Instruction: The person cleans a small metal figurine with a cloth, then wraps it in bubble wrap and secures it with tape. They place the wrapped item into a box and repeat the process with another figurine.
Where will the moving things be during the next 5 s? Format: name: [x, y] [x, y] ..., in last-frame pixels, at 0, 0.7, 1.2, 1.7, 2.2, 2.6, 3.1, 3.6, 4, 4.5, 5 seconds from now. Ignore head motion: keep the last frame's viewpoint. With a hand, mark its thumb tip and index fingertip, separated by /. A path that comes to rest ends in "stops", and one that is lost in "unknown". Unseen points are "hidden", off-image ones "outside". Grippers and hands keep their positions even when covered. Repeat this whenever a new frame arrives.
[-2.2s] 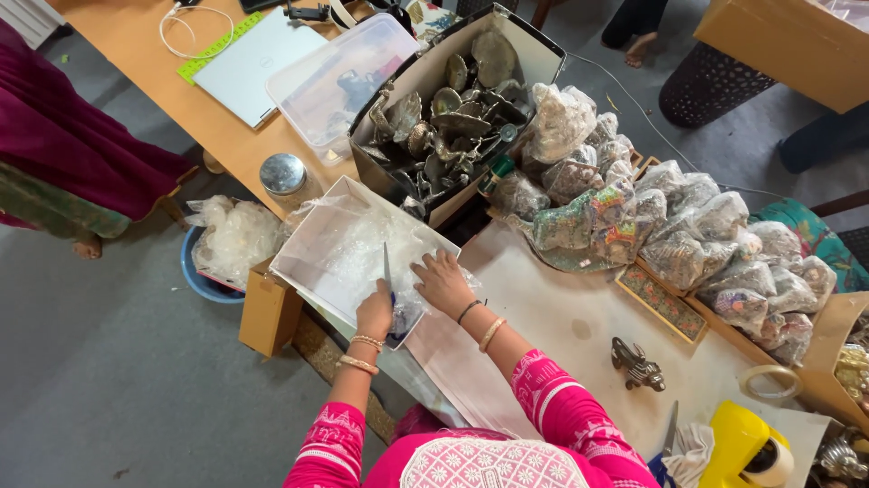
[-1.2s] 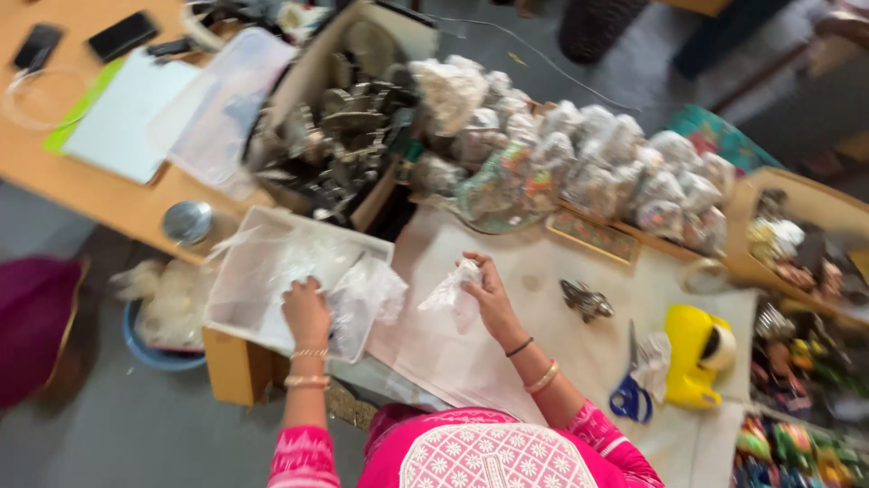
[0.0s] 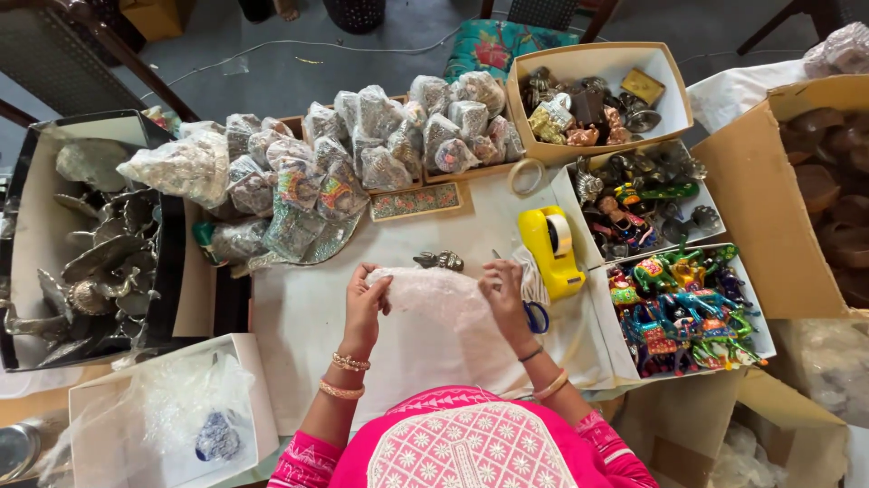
small piece of bubble wrap: [434, 296] [412, 278] [418, 293] [429, 300] [438, 300] [440, 302] [430, 313] [438, 324] [426, 307] [420, 305] [435, 302]
left hand: [389, 277]/[384, 273] [405, 291]/[412, 291] [410, 300]/[407, 283] [378, 299]/[379, 288] [405, 298]/[395, 280] [407, 290]/[405, 287] [405, 293]/[402, 294] [418, 297]/[410, 284] [386, 282]/[395, 293] [355, 301]/[364, 308] [429, 328]/[430, 311]
right hand: [477, 287]/[484, 268] [419, 313]/[423, 298] [432, 298]/[438, 286] [462, 285]/[457, 283] [465, 277]/[460, 279] [468, 285]/[467, 279] [445, 291]/[452, 299] [440, 289]/[439, 292] [452, 272]/[447, 277] [470, 290]/[466, 290] [464, 321]/[462, 306]

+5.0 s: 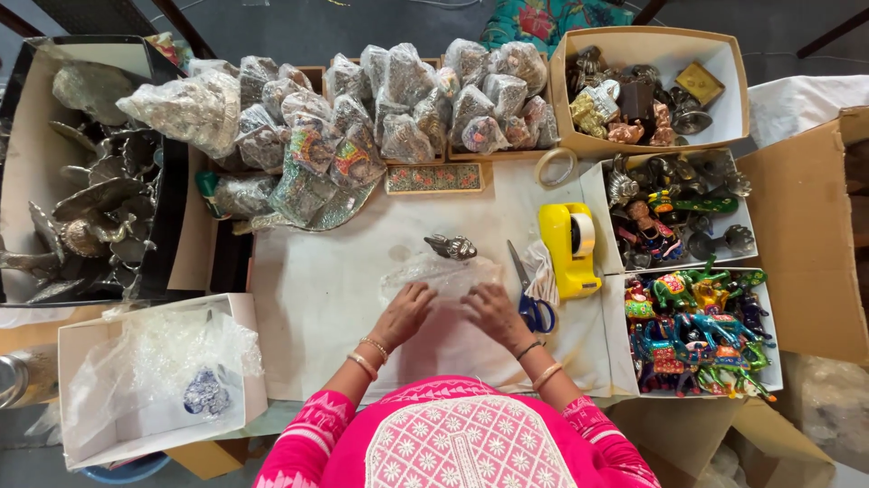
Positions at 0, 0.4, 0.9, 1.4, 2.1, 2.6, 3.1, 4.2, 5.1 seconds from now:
small piece of bubble wrap: [441, 285] [445, 287] [439, 287] [435, 291] [428, 278] [426, 275] [436, 280] [435, 284] [457, 269]
small metal figurine: [451, 247] [451, 247] [451, 247] [451, 247] [457, 241] [486, 231] [443, 274] [435, 272] [448, 267]
left hand: [431, 309]/[435, 293] [424, 320]/[423, 267] [424, 328]/[427, 268] [400, 323]/[392, 278] [416, 311]/[417, 269] [456, 309]/[445, 265] [428, 299]/[422, 271] [391, 276]/[385, 274] [448, 278]/[442, 273]
right hand: [468, 308]/[469, 293] [488, 309]/[487, 305] [467, 294]/[469, 276] [486, 277]/[495, 259] [457, 255]/[464, 233] [488, 245]/[497, 234] [451, 287]/[448, 266] [441, 292]/[435, 273] [474, 281]/[489, 263]

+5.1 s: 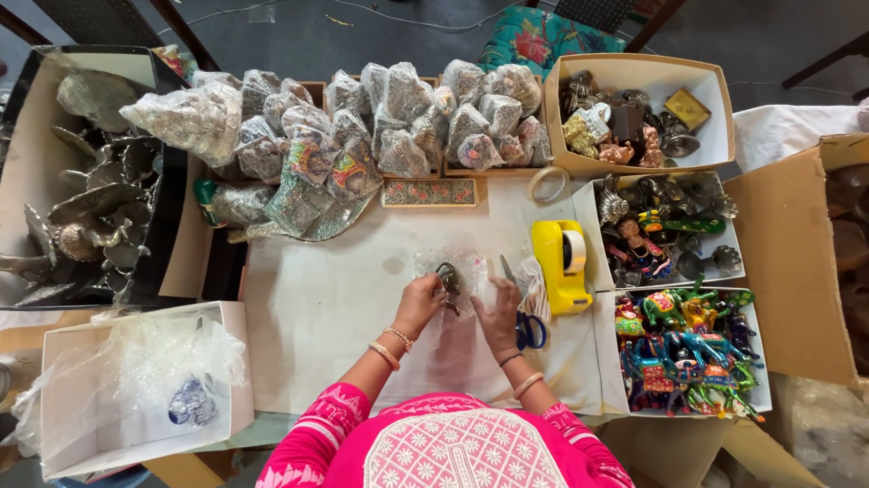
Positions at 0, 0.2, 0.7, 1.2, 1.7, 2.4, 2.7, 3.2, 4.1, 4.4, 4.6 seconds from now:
small piece of bubble wrap: [454, 285] [458, 285] [440, 279] [438, 282] [436, 278] [433, 281] [433, 280] [437, 283] stops
left hand: [444, 294]/[439, 289] [443, 294]/[440, 290] [440, 292]/[442, 287] [436, 294]/[439, 272] [437, 310]/[446, 302] stops
right hand: [470, 297]/[485, 279] [477, 295]/[492, 279] [450, 295]/[449, 287] [448, 292]/[443, 277] [453, 286]/[451, 272] [448, 278]/[440, 270] [441, 269]/[439, 271] [435, 269]/[414, 270] [438, 267]/[438, 270] stops

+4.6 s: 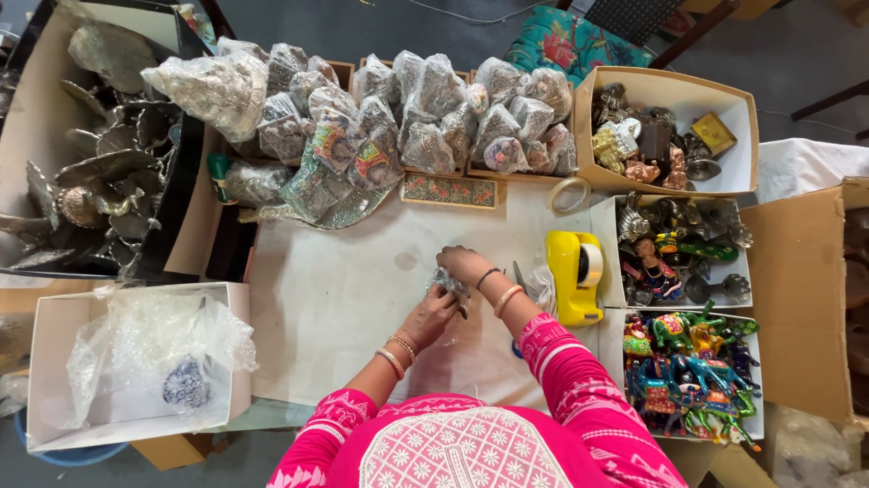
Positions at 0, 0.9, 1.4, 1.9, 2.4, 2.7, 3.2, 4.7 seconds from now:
right hand: [448, 267]/[444, 266] [463, 271]/[451, 263] [456, 275]/[454, 273] [459, 285]/[457, 280] [458, 274]/[454, 265] [458, 277]/[455, 273] [460, 272]/[458, 272] [462, 271]/[460, 266]

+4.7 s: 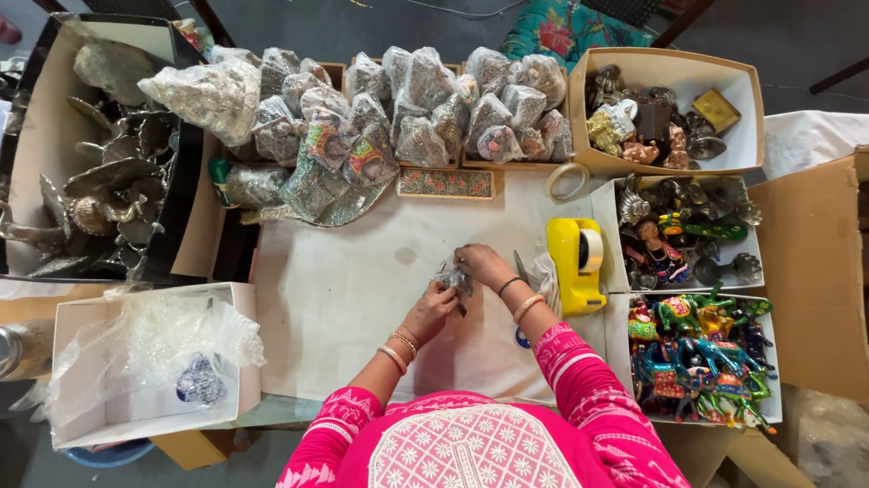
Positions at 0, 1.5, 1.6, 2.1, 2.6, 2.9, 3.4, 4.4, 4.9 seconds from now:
left hand: [447, 307]/[459, 303] [448, 296]/[451, 293] [449, 291]/[452, 290] [453, 287]/[454, 280] [453, 284]/[455, 278] [458, 295]/[457, 277] [445, 301]/[459, 289] [452, 298]/[461, 287] [453, 297]/[462, 288]
right hand: [461, 266]/[459, 261] [466, 287]/[467, 291] [464, 286]/[467, 291] [460, 307]/[460, 297] [453, 304]/[466, 296] [456, 306]/[464, 302] [467, 301]/[471, 293] [472, 298]/[477, 294] [467, 297]/[470, 295]

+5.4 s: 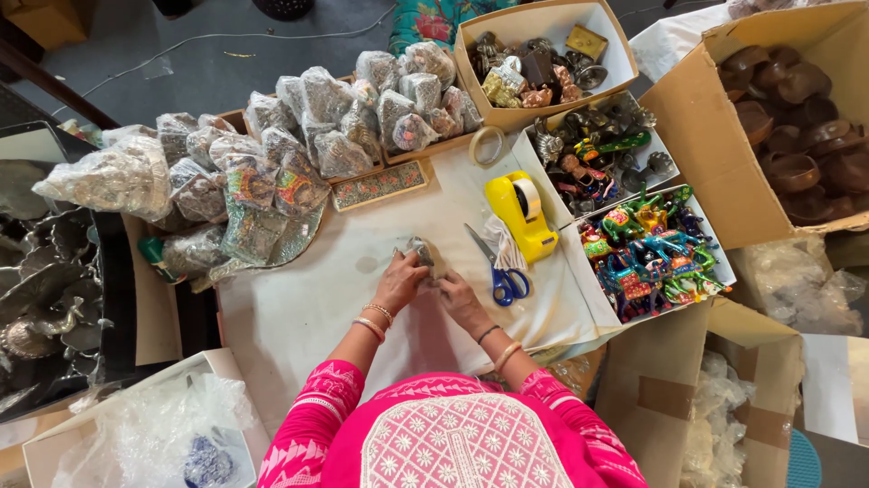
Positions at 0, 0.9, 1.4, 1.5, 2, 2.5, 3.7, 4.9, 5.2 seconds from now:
left hand: [423, 279]/[427, 276] [425, 278]/[422, 277] [419, 277]/[422, 265] [420, 276]/[421, 265] [421, 271]/[422, 263] [412, 277]/[413, 262] [417, 273]/[419, 267] stops
right hand: [441, 290]/[430, 282] [433, 280]/[434, 277] [428, 273]/[433, 266] [428, 272]/[434, 267] [431, 269]/[428, 266] stops

